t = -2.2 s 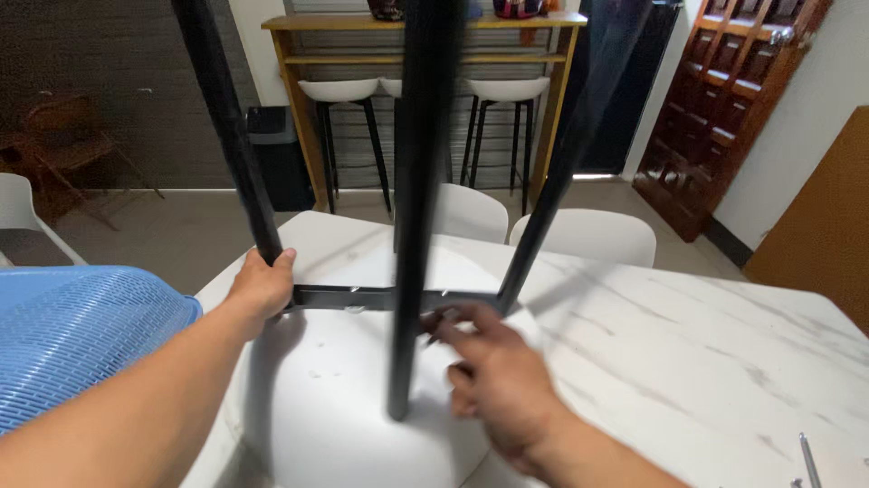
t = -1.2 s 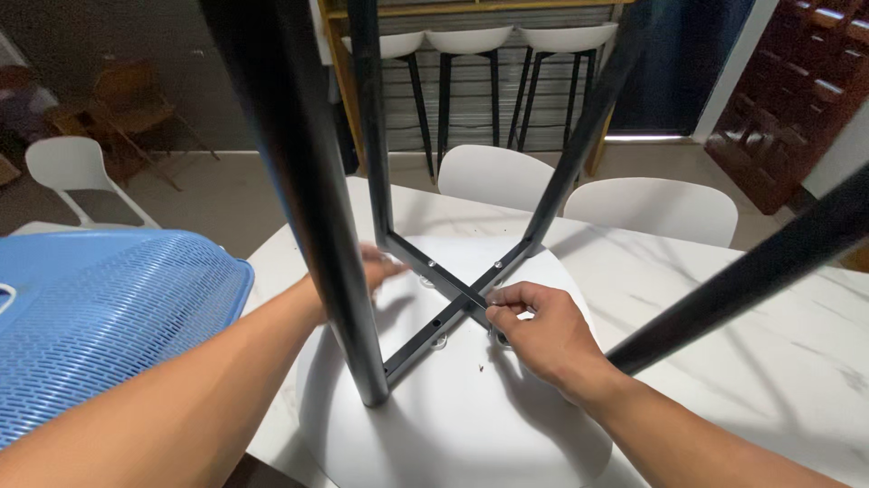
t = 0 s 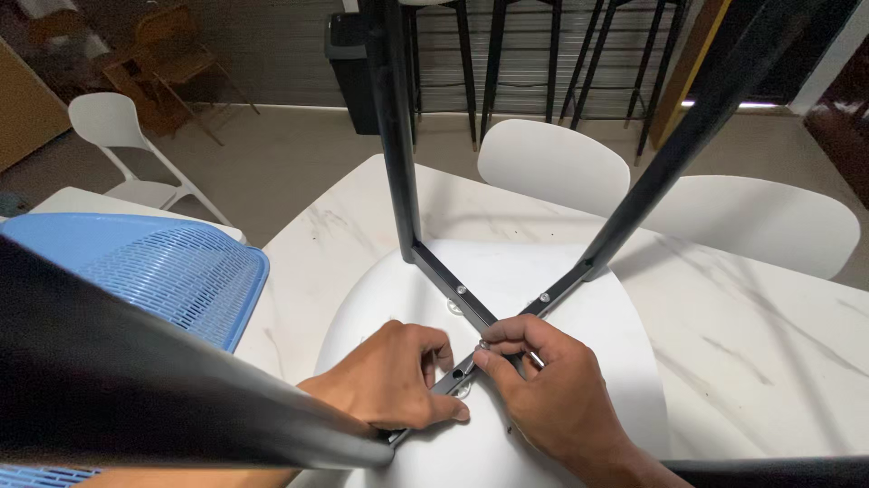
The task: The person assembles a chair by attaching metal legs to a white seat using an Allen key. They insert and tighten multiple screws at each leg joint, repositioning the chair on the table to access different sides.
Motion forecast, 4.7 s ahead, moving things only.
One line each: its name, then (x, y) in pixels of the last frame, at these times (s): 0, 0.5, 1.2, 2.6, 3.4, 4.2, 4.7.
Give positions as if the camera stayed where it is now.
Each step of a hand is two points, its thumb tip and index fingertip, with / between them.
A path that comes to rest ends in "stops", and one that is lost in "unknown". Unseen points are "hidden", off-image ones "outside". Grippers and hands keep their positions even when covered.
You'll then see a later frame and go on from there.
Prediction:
silver Allen key: (535, 359) (519, 370) hidden hidden (506, 375) hidden hidden
small silver screw: (482, 346) (461, 368) (455, 374) (452, 377) (462, 378) (452, 377) (458, 371)
left hand: (460, 421)/(429, 392) (452, 401)/(423, 396) (453, 405)/(422, 394) (444, 378)/(444, 375) (442, 374)/(443, 374) (443, 371)/(444, 374) (449, 368)/(448, 366)
right hand: (480, 360)/(483, 340) (478, 378)/(478, 368) (470, 378)/(462, 368) (463, 405)/(467, 393) (473, 394)/(469, 370) (460, 395)/(464, 381) (495, 349)/(512, 352)

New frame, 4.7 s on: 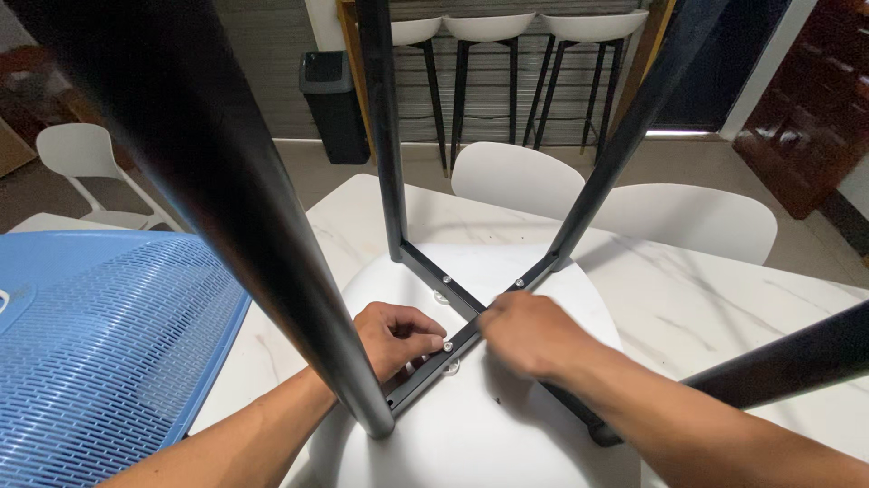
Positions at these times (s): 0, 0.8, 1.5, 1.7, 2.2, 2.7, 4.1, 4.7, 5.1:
silver Allen key: hidden hidden (501, 341) (491, 340) (476, 316) (469, 315) (460, 340) (452, 340) (453, 335)
left hand: (439, 342)/(438, 343) (449, 347)/(451, 339) (448, 348)/(446, 343) (449, 351)/(442, 348) (447, 351)/(447, 344) (454, 360)/(444, 350) (453, 353)/(452, 350) stops
right hand: (479, 322)/(494, 328) (493, 343)/(485, 346) (496, 324)/(493, 327) (498, 330)/(492, 324) (486, 316)/(493, 319) (484, 314)/(488, 315) (467, 345)/(469, 341) (453, 355)/(457, 345) (450, 355)/(451, 325)

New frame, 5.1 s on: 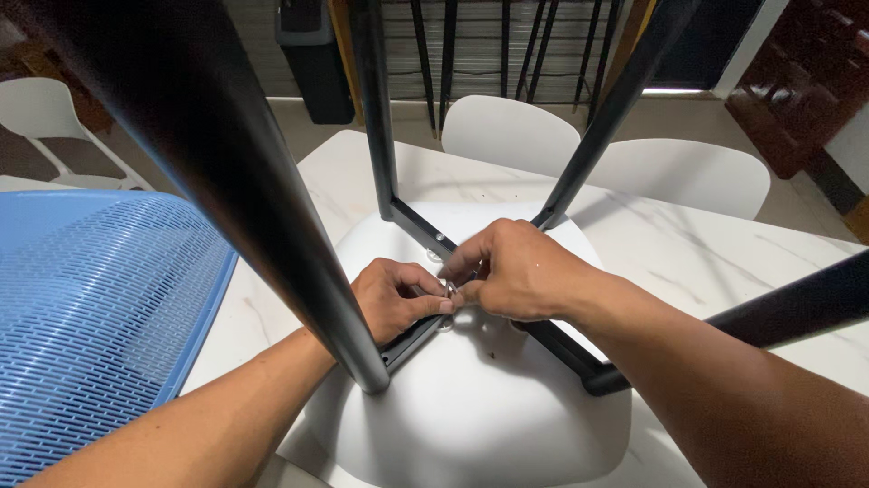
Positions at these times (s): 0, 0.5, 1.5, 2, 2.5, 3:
left hand: (450, 304)/(445, 307) (446, 310)/(445, 308) (448, 305)/(442, 309) (402, 281)/(427, 281) stops
right hand: (447, 308)/(447, 279) (437, 289)/(469, 295) (449, 297)/(456, 286) (447, 285)/(450, 284) (449, 285)/(443, 284) (461, 294)/(445, 284)

